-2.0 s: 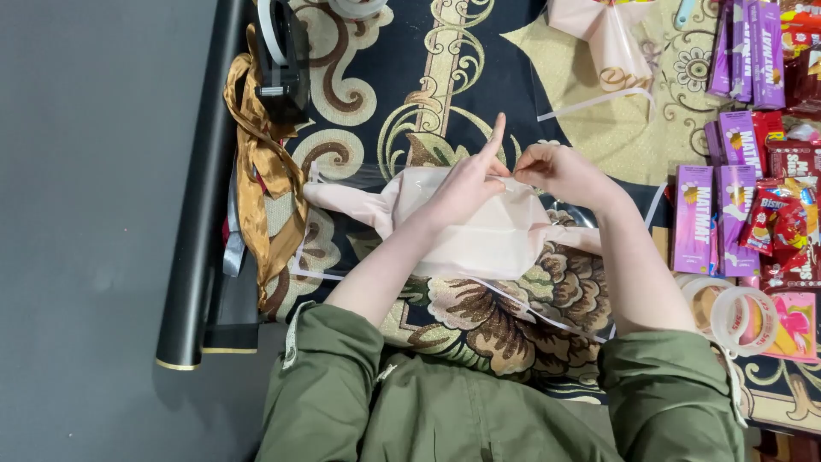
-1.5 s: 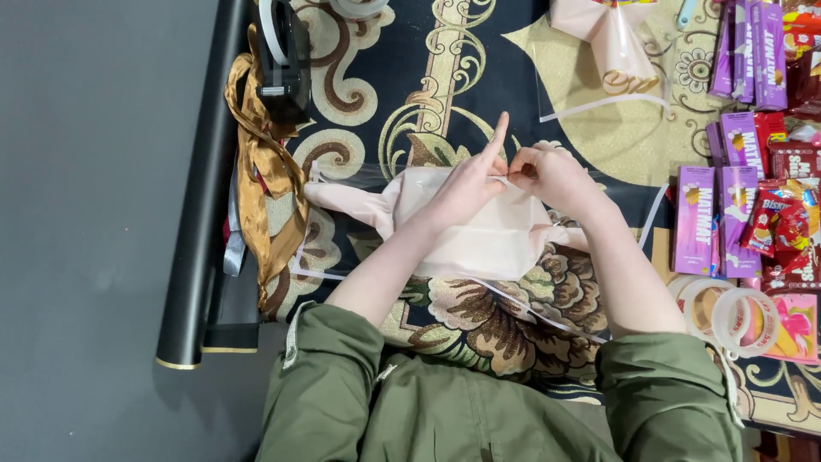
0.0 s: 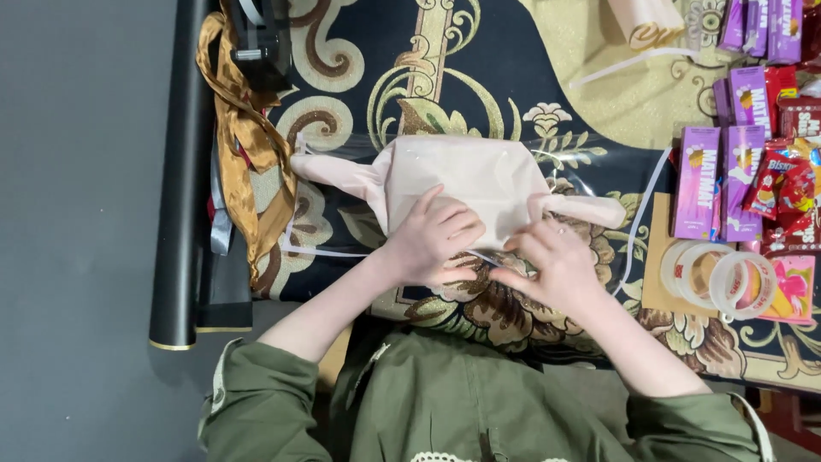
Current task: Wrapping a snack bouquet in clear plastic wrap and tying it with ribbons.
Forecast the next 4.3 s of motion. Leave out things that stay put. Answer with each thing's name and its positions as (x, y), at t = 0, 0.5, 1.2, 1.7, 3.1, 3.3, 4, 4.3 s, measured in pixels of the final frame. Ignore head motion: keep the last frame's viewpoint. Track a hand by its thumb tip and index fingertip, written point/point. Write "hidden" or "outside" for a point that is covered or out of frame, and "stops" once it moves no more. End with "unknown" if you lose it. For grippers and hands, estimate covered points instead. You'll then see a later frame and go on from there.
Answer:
pink snack bouquet in clear wrap: (462, 193) (474, 163) (473, 159) (474, 154) stops
left hand: (479, 272)/(486, 232) (477, 209)/(494, 198) (239, 44)/(243, 52) (237, 40)/(241, 37) (497, 229)/(500, 232) (499, 221)/(504, 223) (509, 223)/(513, 223) (506, 218)/(511, 218)
right hand: (493, 269)/(509, 248) (523, 223)/(524, 221) (519, 225)/(525, 220) (519, 220)/(526, 216) (513, 222)/(522, 222) (512, 225)/(521, 221) (519, 223)/(515, 221) (516, 223)/(516, 211)

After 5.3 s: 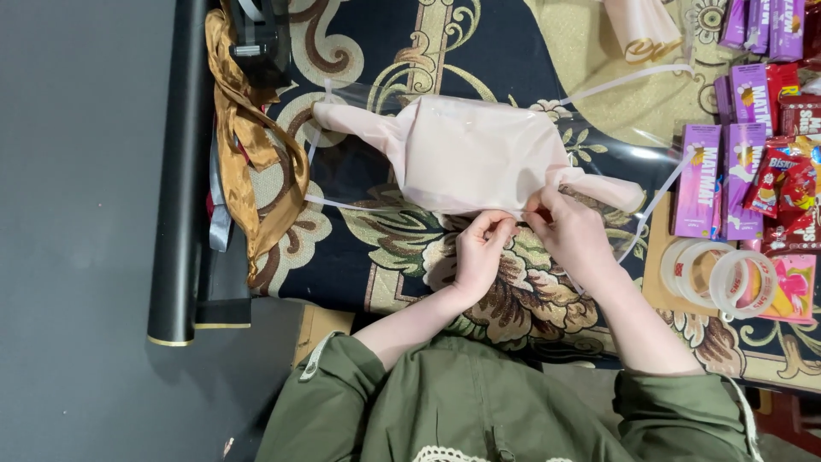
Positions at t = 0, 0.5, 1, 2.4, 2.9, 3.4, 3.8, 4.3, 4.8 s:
pink snack bouquet in clear wrap: (477, 154) (480, 155) (482, 158) (485, 153) (467, 141) (464, 128) (459, 130) (470, 121) (480, 125)
left hand: (513, 221)/(517, 223) (512, 218)/(516, 219) (517, 220)/(517, 237) (489, 214)/(465, 155) (522, 145)/(511, 97) (510, 127)/(502, 86) (410, 162)/(399, 161) (419, 139)/(415, 148) (407, 152)/(419, 152)
right hand: (530, 219)/(533, 211) (530, 214)/(517, 214) (532, 217)/(518, 216) (506, 175)/(489, 152) (548, 149)/(489, 151) (580, 172)/(567, 185) (534, 211)/(522, 201) (533, 196)/(529, 179) (508, 221)/(509, 208)

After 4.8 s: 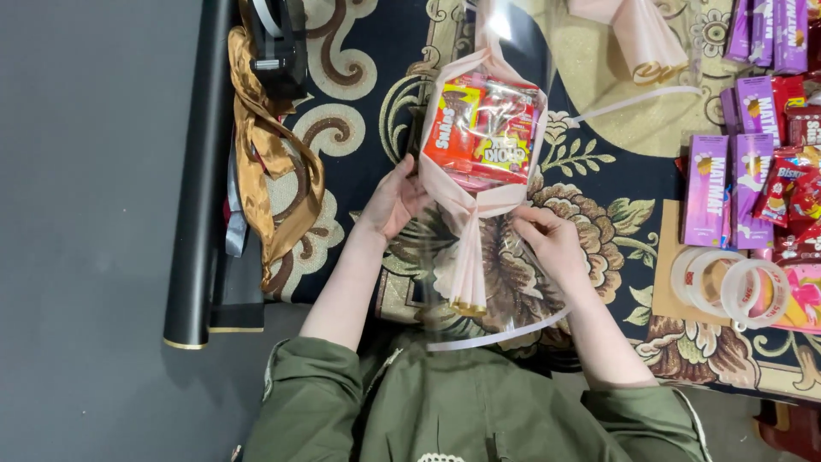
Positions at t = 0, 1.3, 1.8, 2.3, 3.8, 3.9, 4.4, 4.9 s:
pink snack bouquet in clear wrap: (484, 132) (499, 123) (497, 126) (499, 127) (492, 119) stops
grey satin ribbon: (236, 227) (236, 227) (253, 155) (156, 90) (493, 218) stops
dark red satin ribbon: (227, 209) (227, 209) (227, 209) (234, 170) (241, 176) stops
left hand: (411, 159)/(424, 159) (257, 152)/(231, 148) (256, 163)/(252, 160) (94, 64)/(109, 79) (502, 225)/(479, 230) (507, 228)/(489, 211) (494, 217)/(495, 216) (486, 214)/(491, 215)
right hand: (512, 227)/(513, 214) (535, 208)/(538, 188) (535, 210)/(536, 188) (542, 214)/(548, 194) (499, 221)/(499, 211) (508, 214)/(507, 209) (507, 213)/(502, 207) (523, 215)/(516, 200)

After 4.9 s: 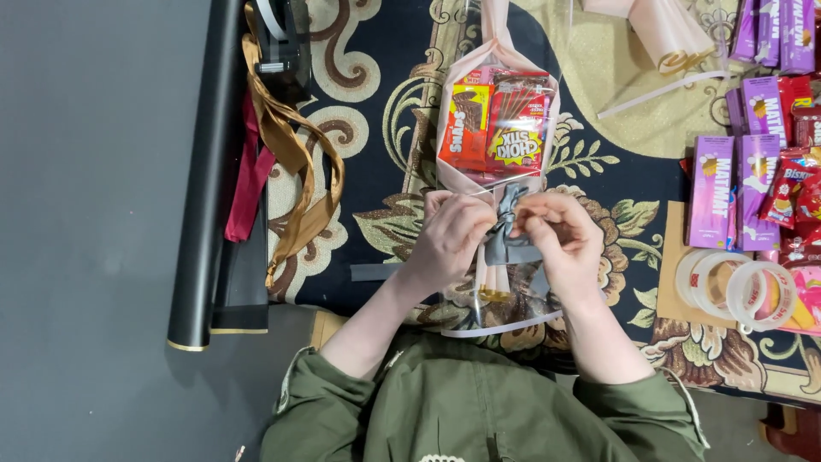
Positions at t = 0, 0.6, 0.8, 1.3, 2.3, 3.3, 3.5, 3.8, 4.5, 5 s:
grey satin ribbon: (505, 225) (514, 228) (510, 230) (508, 230) (513, 191) (360, 144) (353, 131) (420, 153) (514, 189) (500, 368)
grey satin ribbon: hidden hidden hidden hidden (721, 175) (647, 151) (639, 165) (625, 188) (657, 171) (672, 173)
left hand: (491, 218)/(497, 219) (504, 226)/(506, 222) (501, 224)/(502, 224) (501, 225)/(483, 236) (411, 205)/(422, 202) (210, 99)/(223, 96) (202, 106)/(214, 102) (371, 138)/(376, 124) (483, 185)/(484, 183) (429, 367)/(417, 376)
right hand: (529, 219)/(522, 204) (521, 220)/(524, 215) (510, 226)/(513, 219) (534, 221)/(518, 225) (799, 158)/(748, 146) (757, 164)/(759, 152) unknown

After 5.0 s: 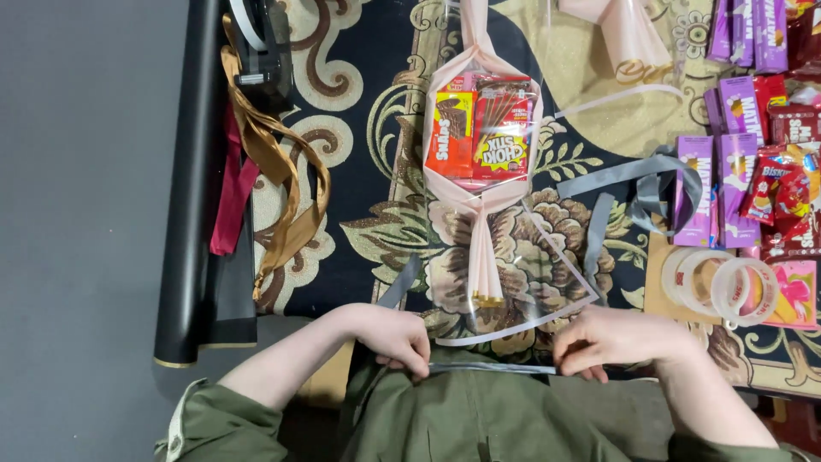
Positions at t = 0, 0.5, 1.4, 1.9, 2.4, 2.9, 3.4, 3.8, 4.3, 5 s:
grey satin ribbon: (491, 368) (501, 257) (441, 215) (474, 228) (460, 219) (533, 120) (521, 95) (526, 114) (519, 107) (499, 160)
left hand: (420, 372)/(408, 382) (407, 261)/(399, 269) (435, 189)/(423, 177) (374, 179)/(357, 175) (334, 122)/(340, 124) (503, 114)/(518, 108) (483, 97)/(500, 99) (530, 125)/(523, 140) (530, 110)/(505, 154) (498, 152)/(493, 172)
right hand: (571, 369)/(568, 371) (581, 263)/(591, 266) (531, 216)/(517, 208) (595, 216)/(607, 199) (661, 174)/(660, 167) (569, 125)/(553, 109) (562, 91)/(539, 72) (543, 118)/(528, 78) (550, 136)/(548, 124) (529, 168)/(509, 157)

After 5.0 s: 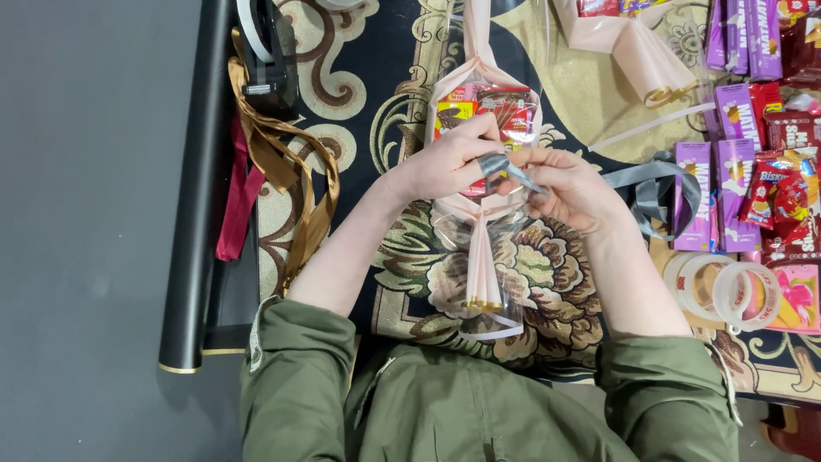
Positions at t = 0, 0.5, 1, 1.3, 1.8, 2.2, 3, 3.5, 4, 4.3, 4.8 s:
grey satin ribbon: (500, 168) (497, 168) (492, 151) (503, 171) (490, 197) (491, 207) (485, 206) (486, 200) stops
left hand: (500, 160)/(494, 179) (480, 154)/(505, 160) (436, 127)/(451, 132) (385, 146)/(386, 161) (445, 210)/(438, 199) (450, 211)/(453, 206) (424, 209)/(412, 215) (390, 206)/(372, 219) (374, 208)/(353, 223) (365, 208)/(352, 220) (455, 98)/(474, 84)
right hand: (531, 176)/(510, 165) (512, 171)/(513, 168) (545, 153)/(545, 150) (586, 150)/(580, 156) (546, 201)/(544, 186) (530, 218)/(537, 196) (550, 202)/(548, 199) (592, 202)/(591, 206) (608, 205)/(609, 208) (611, 209)/(612, 212) (558, 157)/(552, 116)

